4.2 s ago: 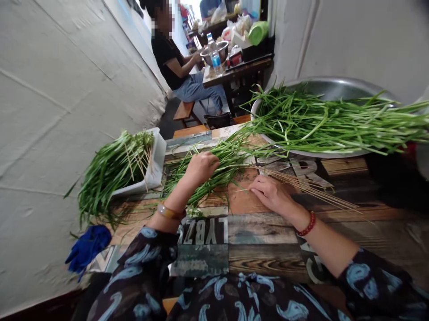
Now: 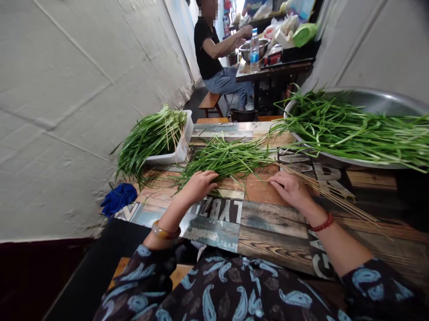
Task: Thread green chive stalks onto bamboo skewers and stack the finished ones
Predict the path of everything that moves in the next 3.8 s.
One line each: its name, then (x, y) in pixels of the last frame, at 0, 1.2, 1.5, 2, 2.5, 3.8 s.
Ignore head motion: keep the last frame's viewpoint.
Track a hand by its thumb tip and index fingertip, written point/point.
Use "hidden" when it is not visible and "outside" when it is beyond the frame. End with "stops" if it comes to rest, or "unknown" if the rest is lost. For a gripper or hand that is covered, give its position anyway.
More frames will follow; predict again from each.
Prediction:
bamboo skewer: (270, 181) (271, 181) (271, 180) (272, 180) (272, 181) (271, 203)
small bunch of chive stalks: hidden hidden (223, 172) (191, 156) hidden (247, 180)
left hand: (218, 184)/(222, 178) (237, 179)/(243, 177) (231, 173)/(238, 170) (198, 151)/(209, 138) (198, 146)/(203, 132) (249, 182)/(253, 184)
right hand: (273, 182)/(268, 184) (273, 182)/(267, 183) (273, 182)/(268, 183) (272, 182)/(267, 183) (273, 182)/(268, 183) (258, 191)/(249, 186)

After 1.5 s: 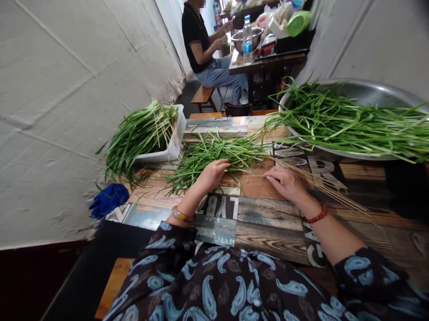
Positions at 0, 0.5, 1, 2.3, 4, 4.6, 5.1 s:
bamboo skewer: (267, 176) (267, 176) (267, 176) (266, 199) (272, 210) stops
small bunch of chive stalks: (218, 169) (181, 154) hidden (242, 177) (245, 177) stops
left hand: (226, 170)/(233, 167) (189, 149)/(201, 134) (188, 142)/(193, 128) (244, 178)/(248, 180) stops
right hand: (269, 178)/(263, 179) (268, 178)/(263, 179) (268, 177)/(263, 179) (254, 187)/(245, 183) stops

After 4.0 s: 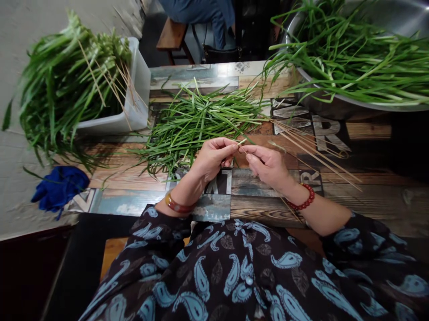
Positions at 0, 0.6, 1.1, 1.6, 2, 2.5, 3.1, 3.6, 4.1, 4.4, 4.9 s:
small bunch of chive stalks: (237, 145) (238, 145) (238, 145) (239, 143) (238, 144) (238, 145) (239, 146) (241, 148) (241, 150) (241, 152) (233, 155)
left hand: (242, 146)/(238, 150) (242, 147)/(238, 149) (239, 148)/(240, 150) (241, 145)/(243, 146) (241, 146)/(240, 149) (241, 147)/(240, 151) (240, 149)/(243, 155) (243, 152)/(244, 153) (243, 148)/(240, 153) (242, 147)/(241, 151) (231, 141)/(233, 139)
right hand: (247, 156)/(238, 152) (246, 157)/(236, 151) (246, 156)/(236, 150) (247, 154)/(237, 149) (247, 155)/(238, 152) (247, 156)/(240, 155) (247, 156)/(243, 160) (246, 155)/(248, 162) (244, 155)/(244, 162) stops

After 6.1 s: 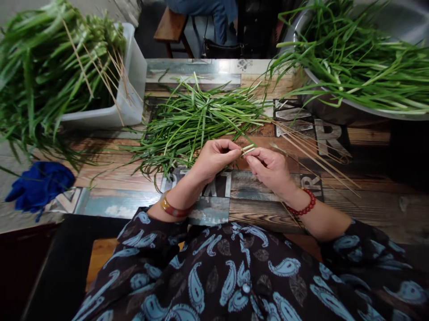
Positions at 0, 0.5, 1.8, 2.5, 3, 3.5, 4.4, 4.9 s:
small bunch of chive stalks: (244, 155) (244, 153) (244, 153) (246, 151) (243, 150) (245, 153) (231, 161) (234, 159)
single chive stalk: hidden hidden hidden hidden hidden hidden (230, 124) (229, 141)
left hand: (245, 153)/(243, 157) (244, 151)/(240, 155) (241, 150)/(238, 154) (251, 155)/(249, 155) (249, 153)/(244, 159) (249, 155)/(243, 163) (234, 126)/(232, 134) (231, 140)/(228, 143)

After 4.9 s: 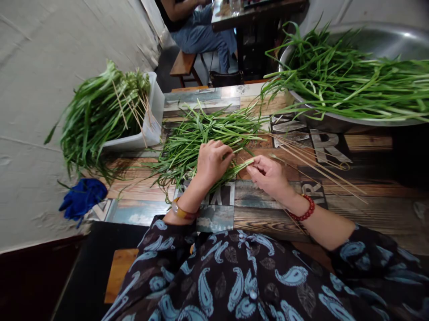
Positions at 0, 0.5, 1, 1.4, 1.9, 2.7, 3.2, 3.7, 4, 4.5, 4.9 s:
small bunch of chive stalks: (236, 169) (242, 164) (244, 165) (244, 165) (245, 163) (246, 160) (242, 162) (232, 171) (234, 169) (238, 165) (243, 162)
single chive stalk: (231, 154) (240, 156) (240, 155) (240, 155) (240, 155) (244, 159) hidden hidden hidden hidden hidden
single chive stalk: hidden hidden hidden hidden hidden hidden hidden hidden (250, 140) (237, 153) (240, 152)
left hand: (233, 153)/(231, 156) (242, 159)/(241, 161) (243, 159)/(243, 160) (243, 159)/(243, 161) (241, 158)/(243, 161) (245, 164)/(248, 164) (241, 164)/(240, 171) (243, 139)/(250, 136) (251, 142)/(249, 144) (235, 155)/(239, 156) (241, 155)/(242, 158)

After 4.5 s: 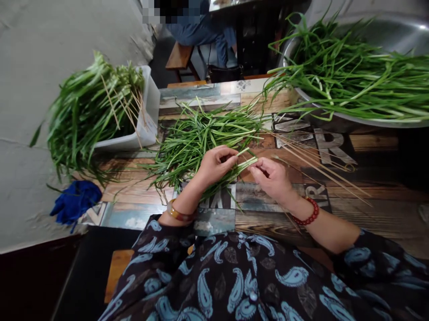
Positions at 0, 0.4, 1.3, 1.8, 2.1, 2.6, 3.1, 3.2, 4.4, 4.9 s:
bamboo skewer: (275, 197) (274, 195) (273, 194) (274, 194) (274, 194) (275, 194) (274, 194) (274, 194) (295, 202) (287, 210)
small bunch of chive stalks: (240, 168) (244, 164) (245, 165) (245, 165) (246, 165) (248, 162) (246, 162) (246, 162) (244, 164) (264, 181)
single chive stalk: (239, 154) (242, 154) (241, 155) (242, 154) (242, 155) (246, 159) hidden hidden hidden hidden
left hand: (237, 157)/(240, 157) (243, 157)/(244, 160) (243, 157)/(240, 162) (243, 158)/(241, 162) (244, 159)/(241, 163) (247, 162)/(245, 165) (247, 165)/(246, 170) (246, 165)/(245, 170) (198, 149)/(197, 146) (173, 139)/(183, 135)
right hand: (250, 169)/(250, 173) (249, 168)/(249, 172) (249, 169)/(249, 172) (249, 169)/(249, 173) (250, 168)/(249, 173) (250, 168)/(251, 173) (248, 168)/(250, 173) (248, 168)/(249, 171) (270, 162)/(269, 155) unknown

